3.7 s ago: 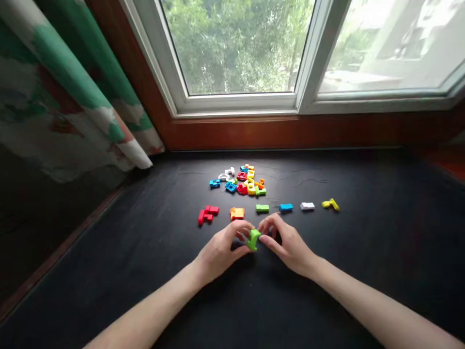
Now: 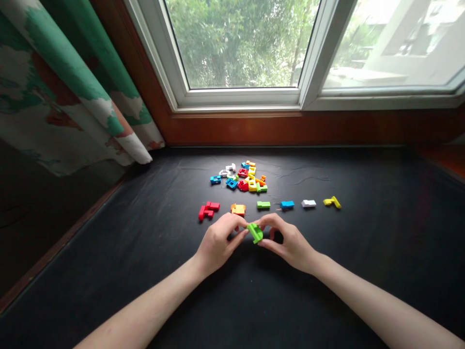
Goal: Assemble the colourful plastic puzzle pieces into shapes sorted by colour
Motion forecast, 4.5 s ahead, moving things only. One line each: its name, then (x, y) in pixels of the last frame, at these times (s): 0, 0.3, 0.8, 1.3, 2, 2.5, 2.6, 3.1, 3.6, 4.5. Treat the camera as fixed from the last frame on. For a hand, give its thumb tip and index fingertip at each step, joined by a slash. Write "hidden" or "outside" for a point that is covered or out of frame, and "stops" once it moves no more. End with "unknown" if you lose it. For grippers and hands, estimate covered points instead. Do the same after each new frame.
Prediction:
green plastic block with square hole: (256, 233) (254, 231) (257, 234) (258, 233) (257, 230) (266, 213) stops
left hand: (244, 229)/(248, 229) (244, 229)/(246, 231) (246, 233)/(249, 237) (249, 238)/(254, 227) (252, 236)/(252, 228) (251, 236)/(255, 231) (257, 246)/(261, 236) (264, 264)/(268, 233) (262, 261)/(267, 233) (262, 259)/(266, 231)
right hand: (259, 240)/(258, 228) (261, 239)/(259, 228) (262, 245)/(260, 234) (266, 242)/(262, 232) (263, 236)/(258, 227) (270, 216)/(268, 209) (270, 217)/(268, 208) (270, 216)/(263, 205) stops

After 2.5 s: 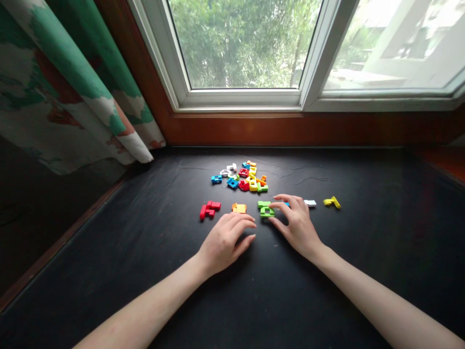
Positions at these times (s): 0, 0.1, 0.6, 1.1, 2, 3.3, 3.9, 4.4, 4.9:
blue plastic block with square hole: (232, 183) (232, 183) (232, 183) (232, 183) (232, 183) (232, 183) (233, 180) (263, 233) (260, 235)
left hand: (252, 234)/(256, 230) (258, 244)/(262, 234) (265, 262)/(269, 232) (264, 259)/(268, 232) (263, 258)/(267, 230) (233, 190)/(232, 183) (234, 184)/(227, 181) (258, 240)/(261, 227) (260, 242)/(260, 234)
right hand: (271, 216)/(269, 208) (271, 216)/(268, 207) (271, 215)/(264, 205) (269, 216)/(265, 209) (270, 216)/(264, 207) (273, 225)/(264, 226) (274, 225)/(266, 228) (271, 228)/(268, 229) (263, 238)/(262, 241)

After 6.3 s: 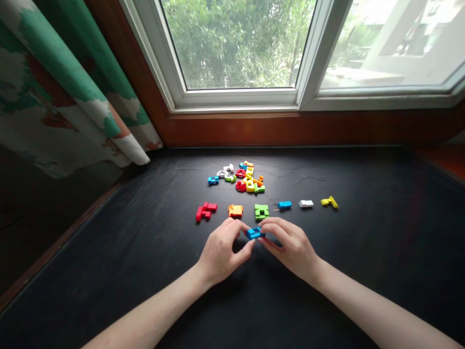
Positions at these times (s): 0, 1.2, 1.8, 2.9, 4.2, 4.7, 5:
left hand: (249, 240)/(250, 237) (247, 238)/(252, 230) (249, 238)/(250, 230) (249, 235)/(251, 231) (251, 237)/(253, 227) stops
right hand: (261, 237)/(259, 235) (264, 234)/(259, 223) (265, 234)/(258, 223) (265, 235)/(259, 226) stops

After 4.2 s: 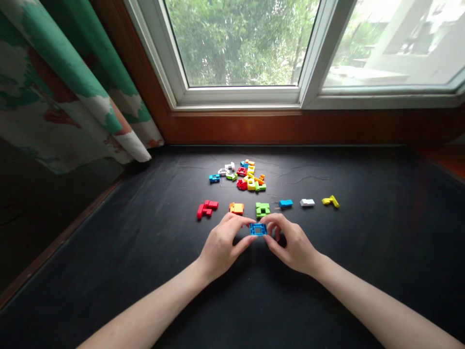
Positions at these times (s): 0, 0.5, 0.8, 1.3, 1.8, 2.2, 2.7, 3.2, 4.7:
blue plastic block with square hole: (258, 230) (258, 229) (257, 228) (257, 228) (258, 228) (260, 228) (259, 228) (257, 227) (287, 210)
right hand: (266, 236)/(263, 226) (265, 236)/(263, 225) (265, 236)/(262, 226) (266, 234)/(262, 225) (265, 232)/(261, 227) (267, 233)/(265, 233) (269, 231)/(268, 235) (265, 235)/(268, 236) (289, 214)/(289, 212)

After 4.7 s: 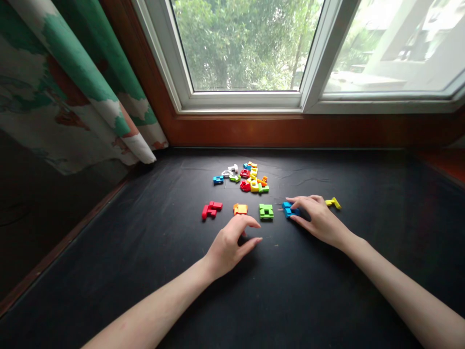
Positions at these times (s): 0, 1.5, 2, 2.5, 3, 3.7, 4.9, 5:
blue notched plastic block: (218, 180) (219, 179) (217, 182) (263, 223) (268, 236) (270, 235) stops
left hand: (257, 237)/(259, 228) (219, 183)/(218, 178) (218, 184)/(217, 183) (263, 227)/(264, 219) (272, 250)/(271, 230) (268, 241)/(265, 230) (263, 233)/(259, 236) (264, 234)/(259, 237)
right hand: (292, 215)/(293, 213) (291, 236)/(280, 233) (291, 237)/(281, 237) (277, 232)/(273, 228) (273, 238)/(272, 233) (275, 234)/(275, 230) (278, 231)/(271, 229) (278, 231)/(271, 229)

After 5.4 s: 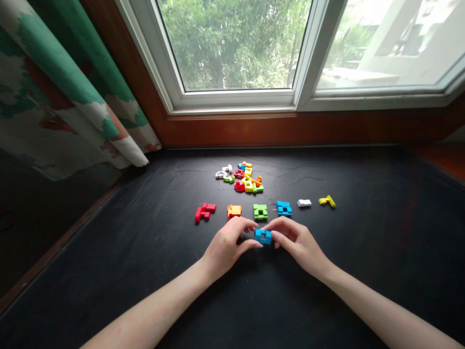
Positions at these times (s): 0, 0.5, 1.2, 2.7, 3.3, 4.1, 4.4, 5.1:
left hand: (258, 240)/(256, 229) (259, 239)/(253, 234) (260, 241)/(252, 242) (260, 244)/(254, 232) (258, 239)/(252, 235) (258, 238)/(255, 234) (256, 236)/(254, 236) (259, 241)/(258, 230)
right hand: (269, 232)/(264, 232) (267, 239)/(264, 229) (267, 237)/(266, 229) (268, 244)/(259, 226) (268, 242)/(260, 231) (265, 249)/(262, 234) (266, 246)/(263, 236) (268, 239)/(266, 234)

